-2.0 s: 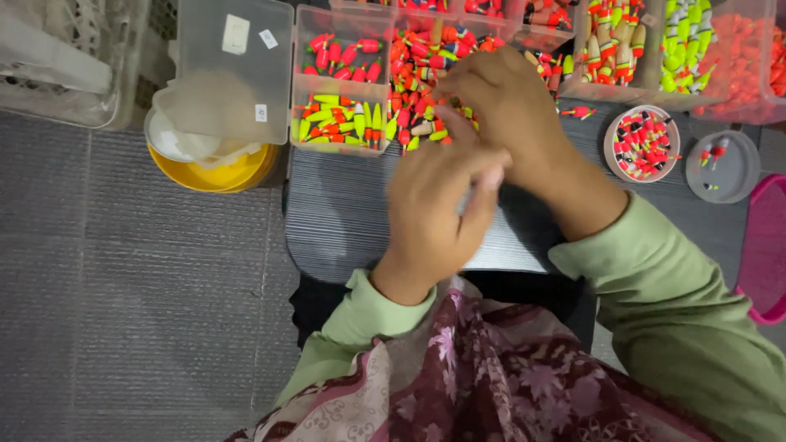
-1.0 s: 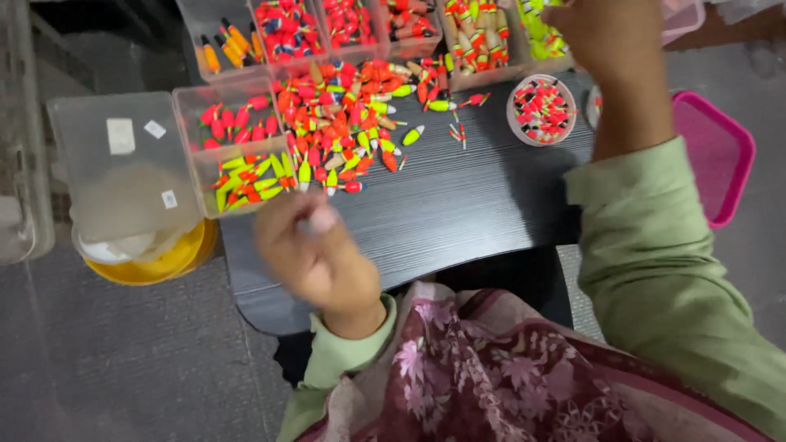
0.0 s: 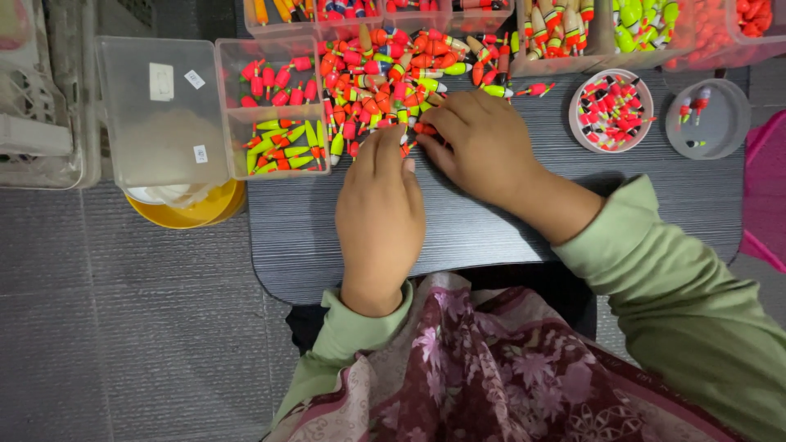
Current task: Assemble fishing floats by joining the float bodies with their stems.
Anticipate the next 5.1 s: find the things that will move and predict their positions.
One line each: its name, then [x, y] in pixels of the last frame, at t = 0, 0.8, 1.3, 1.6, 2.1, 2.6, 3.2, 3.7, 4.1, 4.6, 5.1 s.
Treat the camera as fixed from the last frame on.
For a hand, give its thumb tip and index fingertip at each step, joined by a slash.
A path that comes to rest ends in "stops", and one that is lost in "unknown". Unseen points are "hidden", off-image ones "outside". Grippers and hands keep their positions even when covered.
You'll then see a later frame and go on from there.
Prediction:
orange oval float: [424, 129] [447, 139] [456, 141] [459, 143] [462, 147] [464, 147] [459, 150] [458, 151] [461, 156] hidden hidden
neon yellow float with white tip: [465, 112] [465, 112] [465, 112] [465, 112] [465, 112] [465, 112] [465, 112] [465, 112] [465, 112] [465, 112] [446, 142]
left hand: [404, 160]/[401, 126] [431, 153]/[435, 149] [435, 152]/[440, 147] [440, 151]/[440, 149] [442, 157]/[442, 152] [442, 154]/[441, 158] [442, 160]/[443, 165] [438, 160]/[441, 171] [452, 163]/[444, 152] [425, 148]/[428, 126] [453, 154]/[439, 134]
right hand: [424, 136]/[426, 117] [454, 155]/[447, 121] [461, 153]/[452, 134] [461, 158]/[452, 131] [470, 156]/[459, 142] [468, 165]/[456, 140] [460, 159]/[448, 137] [454, 168]/[445, 136] [466, 150]/[457, 140] [688, 8]/outside [462, 142]/[467, 127]

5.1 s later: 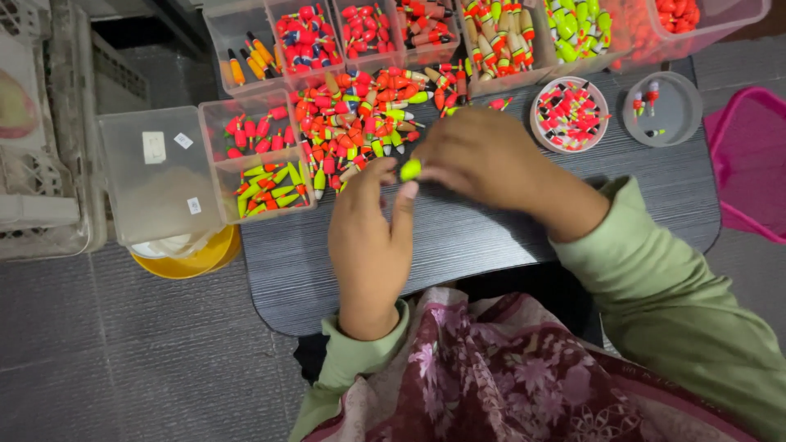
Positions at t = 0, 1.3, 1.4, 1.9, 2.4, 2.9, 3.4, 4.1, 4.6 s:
neon yellow float with white tip: [410, 169] [392, 189] [392, 189] [411, 198] [411, 185] [413, 179] [417, 181] [492, 71] hidden
left hand: [405, 182]/[391, 165] [384, 194]/[383, 175] [386, 195]/[384, 177] [399, 193]/[418, 191] [400, 192]/[403, 171] [396, 188]/[401, 169] [405, 186]/[415, 175] [414, 185]/[361, 140] [381, 184]/[352, 154]
right hand: [417, 168]/[419, 155] [424, 191]/[441, 184] [422, 190]/[440, 185] [425, 192]/[420, 189] [425, 176]/[426, 171] [428, 169]/[429, 166] [427, 171]/[428, 167] [523, 77]/[520, 79] [493, 94]/[491, 72]

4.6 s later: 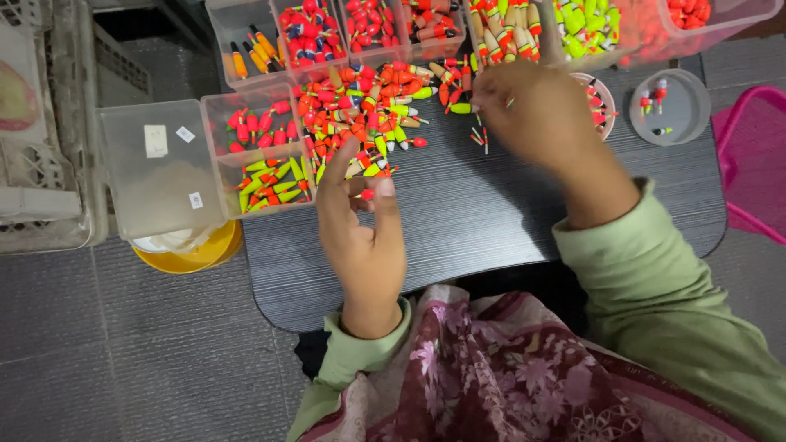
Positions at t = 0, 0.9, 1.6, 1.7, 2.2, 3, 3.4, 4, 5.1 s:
small red float: [419, 142] [414, 143] [413, 180] [412, 181] [422, 184] [424, 183] [425, 185] [428, 188] hidden
left hand: [382, 181]/[353, 150] [398, 183]/[392, 162] [401, 186]/[406, 192] [399, 186]/[405, 192] [409, 189]/[415, 196] [411, 189]/[417, 195] [412, 191]/[419, 199] [415, 192]/[420, 202] [419, 192]/[412, 176]
right hand: [497, 90]/[495, 68] [413, 151]/[409, 132] [413, 189]/[405, 167] [415, 183]/[408, 170] [417, 187]/[415, 182] [423, 187]/[415, 179] [425, 194]/[413, 177] [430, 191]/[420, 181] [385, 48]/[348, 48]

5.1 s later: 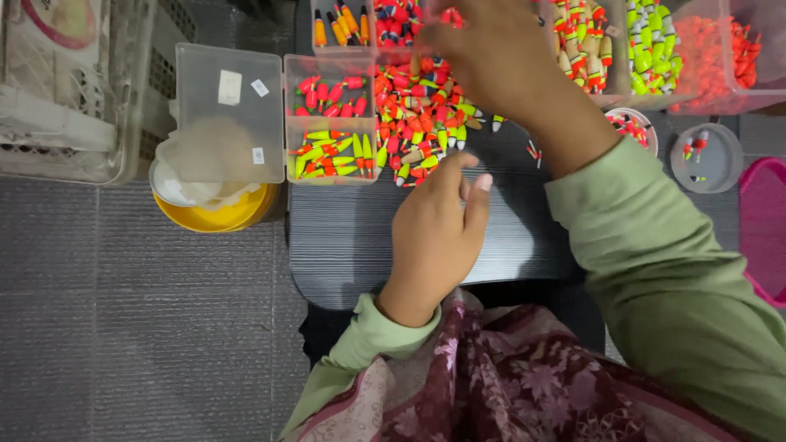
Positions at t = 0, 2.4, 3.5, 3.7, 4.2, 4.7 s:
wooden float with orange and yellow bands: hidden [529, 168] [539, 179] stops
left hand: [483, 181]/[473, 166] [507, 182]/[498, 203] [521, 181]/[518, 187] [530, 184]/[524, 201] [523, 176]/[524, 189] [523, 178]/[523, 191]
right hand: [463, 41]/[429, 32] [692, 24]/[699, 10] [538, 191]/[519, 172] [543, 191]/[524, 187] [539, 195]/[533, 181] [548, 182]/[532, 174]

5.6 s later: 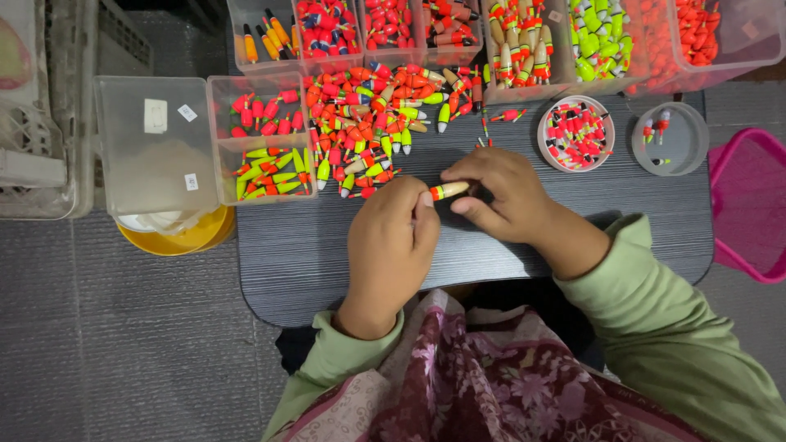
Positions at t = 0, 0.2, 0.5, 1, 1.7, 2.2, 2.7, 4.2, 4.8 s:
orange float with dark stem: hidden hidden hidden hidden hidden [399, 151] [411, 198] [429, 184] [430, 179]
left hand: [422, 192]/[429, 205] [428, 195]/[434, 210] [423, 196]/[430, 212] [431, 195]/[434, 207] [404, 179]/[392, 152] [402, 174]/[380, 143] [405, 188]/[408, 184] [419, 185]/[418, 184] [426, 186]/[421, 168]
right hand: [452, 200]/[448, 179] [458, 191]/[448, 183] [453, 199]/[443, 175] [459, 195]/[450, 198] [426, 119]/[423, 93] [418, 149]/[415, 136] [419, 197]/[413, 189] [448, 188]/[436, 186] [457, 179]/[447, 182]

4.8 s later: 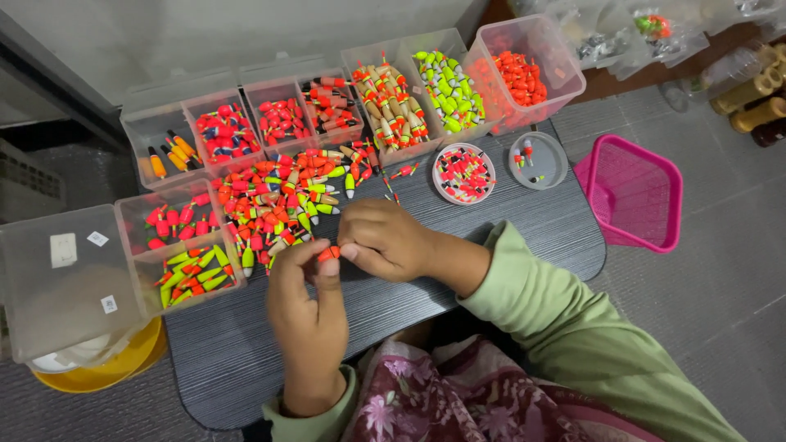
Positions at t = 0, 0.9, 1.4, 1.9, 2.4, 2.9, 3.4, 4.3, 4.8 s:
second banded wooden float: [330, 200] [330, 200] [330, 200] [330, 200] [330, 200] [330, 200] [334, 211] [344, 233] [344, 235]
left hand: [324, 261]/[321, 246] [325, 252]/[329, 245] [319, 257]/[328, 249] [334, 249]/[310, 223] [289, 255]/[278, 234] [297, 251]/[293, 232] [304, 249]/[295, 232] [314, 248]/[318, 246] [312, 251]/[325, 251]
right hand: [347, 250]/[347, 252] [342, 243]/[351, 251] [340, 251]/[348, 255] [485, 85]/[479, 90] [331, 212]/[337, 198] [350, 188]/[346, 180] [332, 204]/[330, 184] [334, 240]/[330, 228] [337, 242]/[335, 234]

